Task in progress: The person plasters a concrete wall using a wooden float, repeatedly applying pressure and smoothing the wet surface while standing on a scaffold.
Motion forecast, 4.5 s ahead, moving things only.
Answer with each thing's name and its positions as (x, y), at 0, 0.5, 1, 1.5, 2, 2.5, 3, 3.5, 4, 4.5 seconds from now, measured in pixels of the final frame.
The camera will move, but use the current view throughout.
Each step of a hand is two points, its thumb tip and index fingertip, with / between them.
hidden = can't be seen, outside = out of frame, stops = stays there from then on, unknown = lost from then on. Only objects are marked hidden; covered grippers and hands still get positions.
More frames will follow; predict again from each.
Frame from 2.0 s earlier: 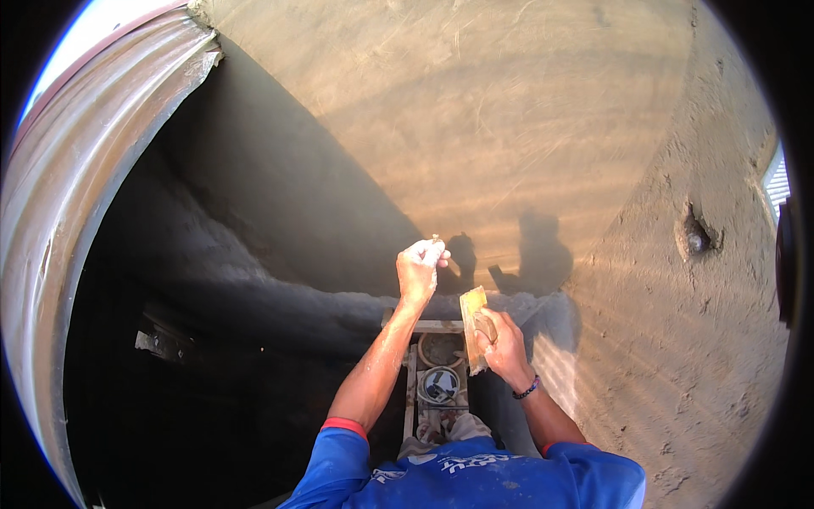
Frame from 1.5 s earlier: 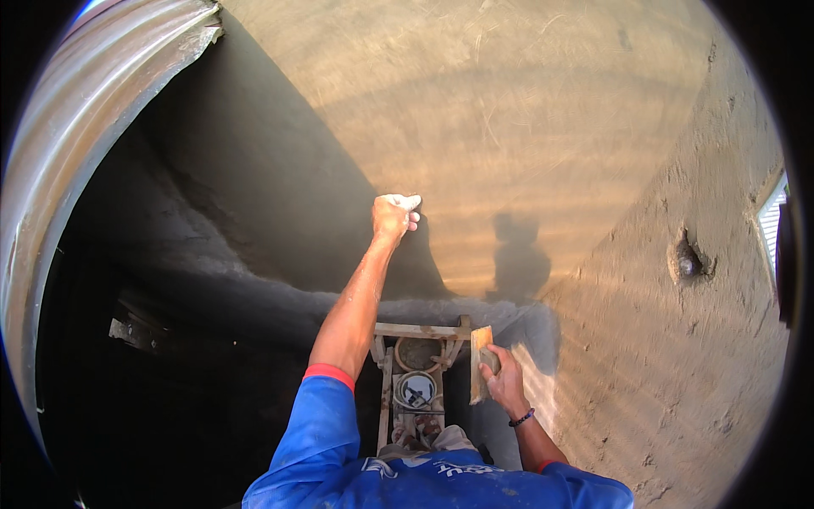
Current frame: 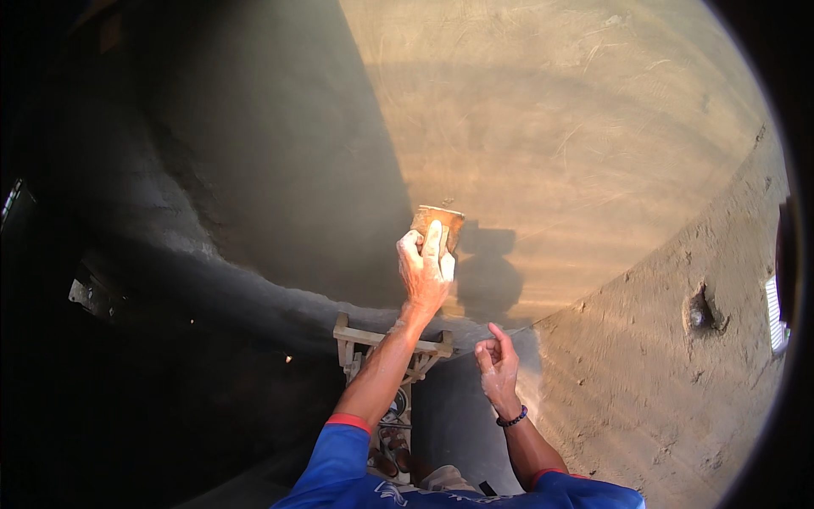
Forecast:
wooden plastering float: (435, 234) (439, 218) (452, 188) (425, 240) (410, 218) (421, 98) (495, 97) (471, 124) (439, 87) (449, 14)
left hand: (445, 250)/(434, 219) (451, 231)/(449, 206) (457, 219)/(460, 191) (429, 246)/(433, 224) (423, 223)/(422, 199) (442, 129)/(441, 94) (489, 139)/(503, 99) (469, 137)/(487, 101) (454, 95)/(455, 52) (474, 42)/(475, 2)
right hand: (479, 349)/(491, 325) (487, 364)/(492, 347) (472, 374)/(473, 360) (478, 379)/(480, 367) (485, 379)/(487, 366) (487, 383)/(490, 370) (491, 381)/(494, 369) (493, 377)/(496, 363) (494, 375)/(496, 361) (503, 379)/(505, 366)

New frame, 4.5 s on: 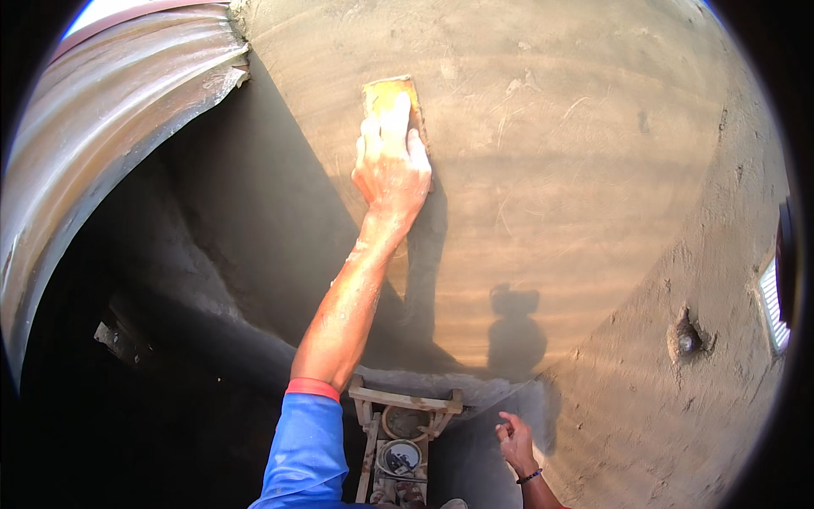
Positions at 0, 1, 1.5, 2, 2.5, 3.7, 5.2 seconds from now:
wooden plastering float: (394, 123) (443, 202) (440, 147) (458, 169) (443, 234) (388, 225) (262, 202)
left hand: (419, 143)/(412, 108) (448, 210)/(463, 174) (448, 179)/(458, 138) (465, 202)/(472, 161) (449, 243)/(462, 214) (398, 242)/(393, 215) (269, 193)/(251, 181)
right hand: (498, 427)/(500, 415) (499, 422)/(501, 410) (506, 427)/(509, 415) (503, 424)/(506, 411) (497, 424)/(501, 411) (508, 447)/(511, 436) (508, 434)/(511, 423)

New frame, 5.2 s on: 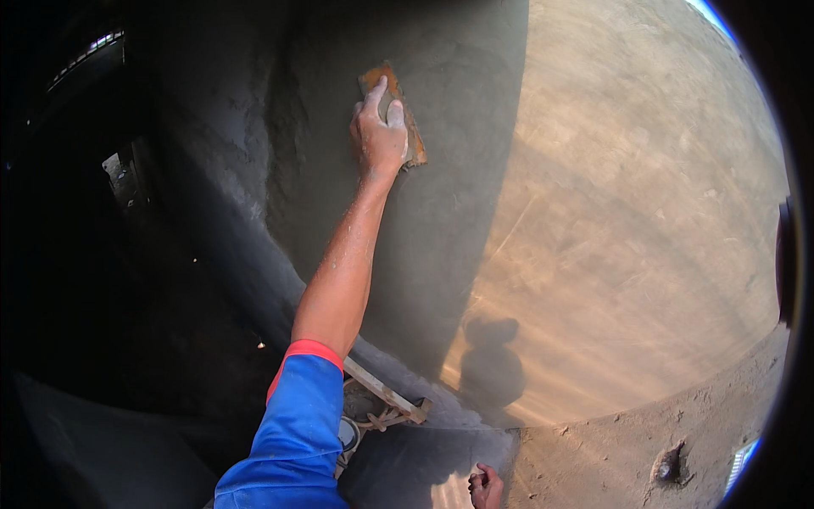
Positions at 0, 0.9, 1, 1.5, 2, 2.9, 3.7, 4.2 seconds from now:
wooden plastering float: (393, 115) (397, 115) (437, 146) (476, 96) (465, 181) (435, 246) (535, 313) (477, 407)
left hand: (408, 111)/(395, 85) (414, 107)/(401, 81) (454, 139)/(450, 108) (474, 104)/(470, 72) (463, 191)/(464, 162) (449, 247)/(440, 221) (529, 330)/(546, 305) (476, 414)/(463, 396)
right hand: (474, 475)/(480, 465) (488, 482)/(489, 472) (493, 482)/(494, 473) (487, 487)/(488, 477) (479, 469)/(481, 459) (481, 486)/(486, 475) (467, 484)/(471, 474) (461, 448)/(487, 430)

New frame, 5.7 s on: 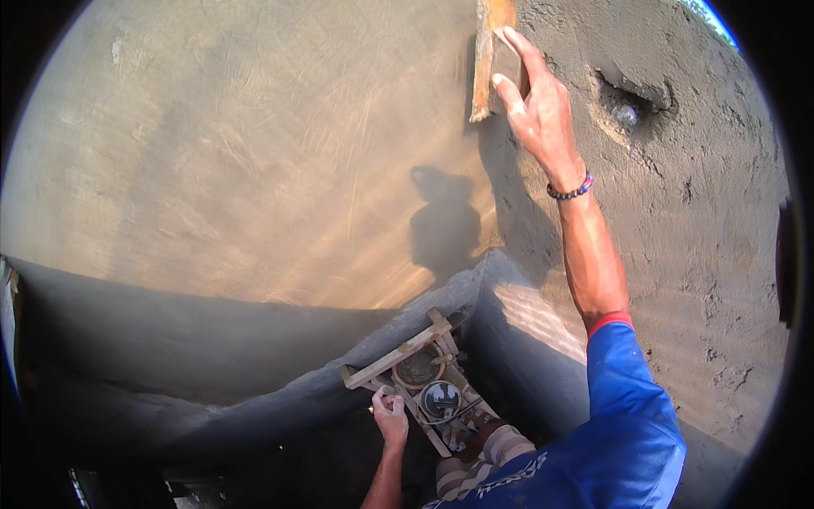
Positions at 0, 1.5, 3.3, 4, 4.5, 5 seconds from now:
wooden plastering float: (493, 53) (482, 228) (465, 265) (455, 266) (447, 248) (445, 265)
left hand: (398, 398)/(384, 388) (382, 406)/(369, 399) (339, 373)/(328, 375) (333, 375)/(335, 373) stops
right hand: (497, 85)/(508, 41) (483, 238)/(489, 216) (465, 273)/(471, 257) (456, 272)/(460, 256) (455, 255)/(458, 237) (448, 273)/(448, 261)

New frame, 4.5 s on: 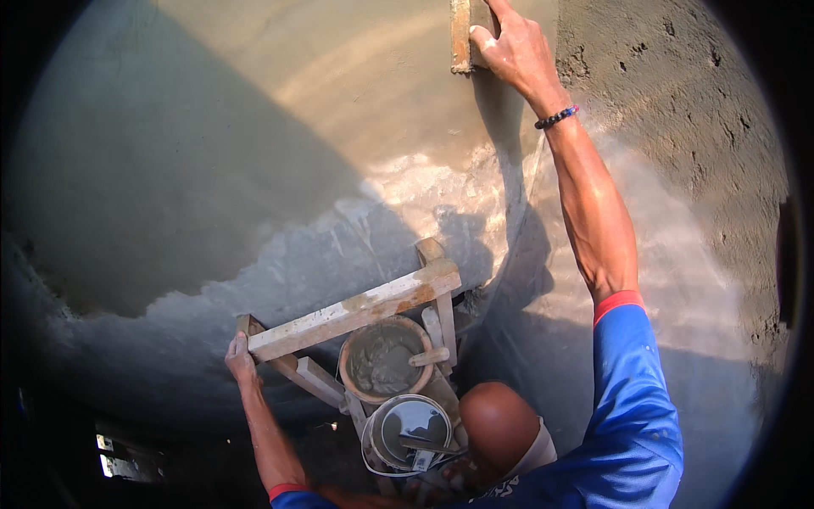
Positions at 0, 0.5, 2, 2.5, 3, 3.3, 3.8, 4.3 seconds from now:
wooden plastering float: (471, 23) (464, 43) outside (293, 192) (301, 263) outside (191, 201) (204, 226)
left hand: (239, 331)/(246, 331) (237, 334)/(241, 334) (247, 327)/(249, 329) (246, 326)/(246, 329) (251, 323)/(252, 326) stops
right hand: (488, 41)/(493, 2) (473, 76)/(472, 26) outside (343, 193)/(304, 165) (315, 253)/(296, 245) (180, 7)/outside (226, 187)/(202, 170) (225, 223)/(211, 212)

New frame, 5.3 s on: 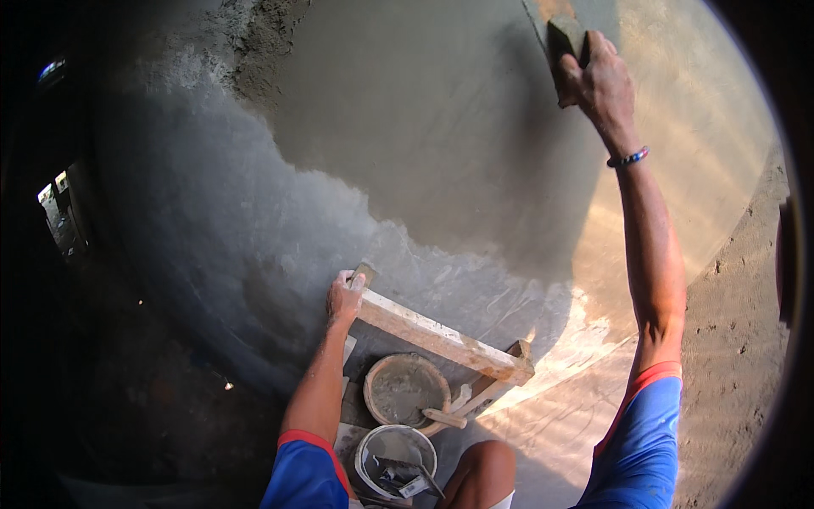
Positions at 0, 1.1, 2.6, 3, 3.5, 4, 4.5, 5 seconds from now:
wooden plastering float: (561, 45) (368, 186) (316, 222) outside (649, 29) (516, 228) (657, 172) (709, 210)
left hand: (362, 274)/(353, 275) (346, 271)/(348, 279) (346, 272)/(348, 279) (350, 276)/(353, 278) (347, 283)/(345, 282) (333, 278)/(333, 278) (331, 278)/(330, 276) (327, 280)/(327, 276)
right hand: (560, 66)/(576, 53) (387, 197)/(386, 182) (333, 203)/(331, 192) (410, 14)/(428, 6) (630, 27)/(645, 29) (544, 230)/(550, 205) (654, 193)/(666, 177) (703, 216)/(711, 211)

